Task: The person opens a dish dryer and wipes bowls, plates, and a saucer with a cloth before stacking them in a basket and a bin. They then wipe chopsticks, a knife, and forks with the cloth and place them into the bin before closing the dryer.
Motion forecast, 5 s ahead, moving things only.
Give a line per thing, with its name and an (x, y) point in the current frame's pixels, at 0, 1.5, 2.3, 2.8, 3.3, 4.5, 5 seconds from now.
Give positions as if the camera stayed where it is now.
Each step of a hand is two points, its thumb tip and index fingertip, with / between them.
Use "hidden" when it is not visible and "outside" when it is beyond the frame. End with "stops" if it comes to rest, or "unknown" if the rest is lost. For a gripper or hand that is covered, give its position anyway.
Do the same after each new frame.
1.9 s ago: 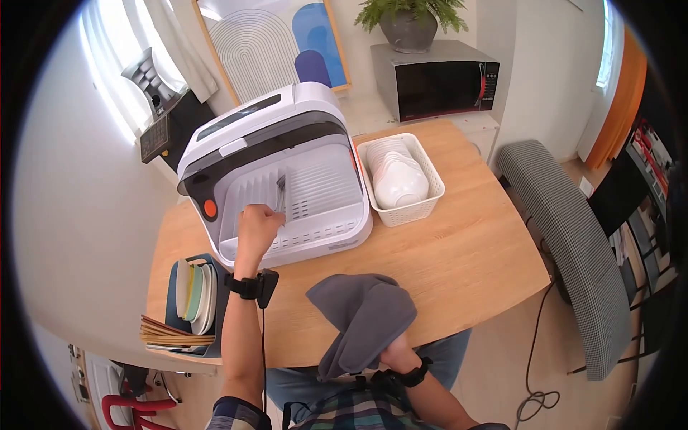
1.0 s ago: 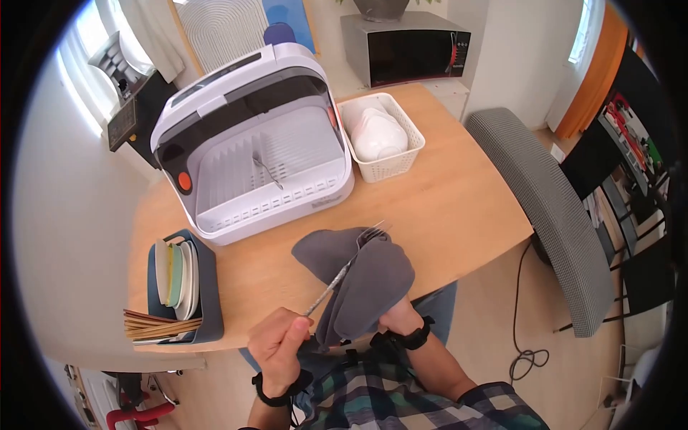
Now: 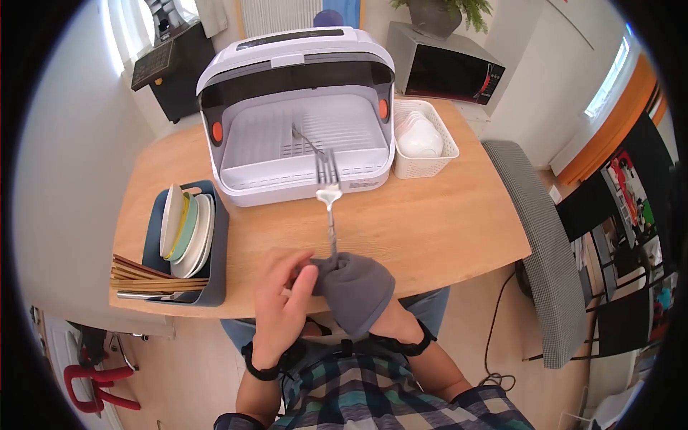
silver metal fork: (331, 220) (157, 292) (168, 295) hidden hidden hidden hidden
silver metal fork: (307, 141) (307, 141) (307, 141) (307, 141) (306, 134) (357, 220) (316, 231)
gray cloth: (353, 288) (386, 258) (383, 261) (377, 262) (371, 264) (346, 277) (346, 293)
left hand: (312, 268)/(313, 264) (133, 303)/(131, 293) (159, 291)/(162, 278) (318, 159)/(311, 186) (314, 148)/(303, 161) (334, 293)/(337, 313) (317, 257)/(325, 250)
right hand: (326, 306)/(325, 283) (407, 260)/(400, 240) (412, 240)/(393, 230) (402, 241)/(386, 233) (394, 250)/(378, 242) (334, 286)/(337, 261) (321, 327)/(313, 293)

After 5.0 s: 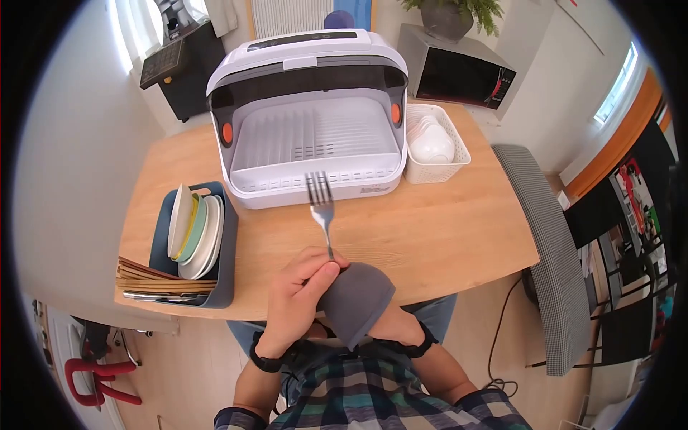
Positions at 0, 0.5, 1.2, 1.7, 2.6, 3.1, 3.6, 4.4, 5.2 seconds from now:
silver metal fork: (327, 236) (355, 290) (161, 300) (174, 300) hidden hidden hidden hidden hidden
gray cloth: (355, 299) (370, 264) (401, 265) (399, 266) (396, 270) (395, 271) (394, 269) (363, 282) (267, 315)
blue plastic bin of dishes: (192, 245) (192, 245) (192, 245) (192, 245) (193, 245) (193, 175) stops
left hand: (327, 264)/(336, 256) (347, 305)/(348, 326) (142, 307)/(145, 301) (164, 302)/(172, 294) (175, 288)/(194, 304) (182, 195)/(192, 208) (184, 187)/(192, 201) (369, 322)/(337, 256) (251, 332)/(246, 314)
right hand: (329, 332)/(322, 298) (368, 280)/(373, 246) (420, 252)/(423, 239) (421, 251)/(423, 236) (412, 257)/(415, 242) (404, 257)/(408, 241) (406, 254)/(409, 239) (360, 285)/(353, 260) (314, 81)/(318, 62)

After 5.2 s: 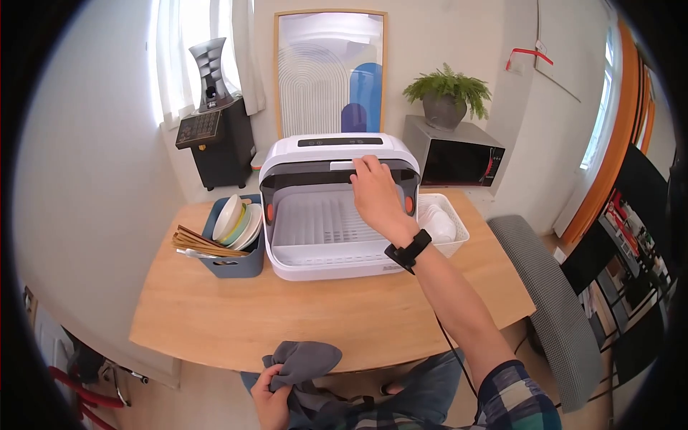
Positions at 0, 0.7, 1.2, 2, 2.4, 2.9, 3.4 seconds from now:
gray cloth: (303, 368) (293, 358) (301, 334) (374, 322) (354, 325) stops
tinted dish dryer lid: (339, 174) (341, 210) stops
left hand: (292, 379)/(285, 365) (282, 379)/(272, 362) (302, 368)/(288, 339) (324, 350)/(316, 335) (242, 308)/(237, 297) (289, 304)/(286, 274) (341, 363)/(334, 332)
right hand: (354, 180)/(356, 165) (366, 272)/(365, 272) (347, 337)/(336, 329) (414, 272)/(387, 270) (443, 288)/(423, 291) (410, 276)/(412, 267) (383, 339)/(381, 311)

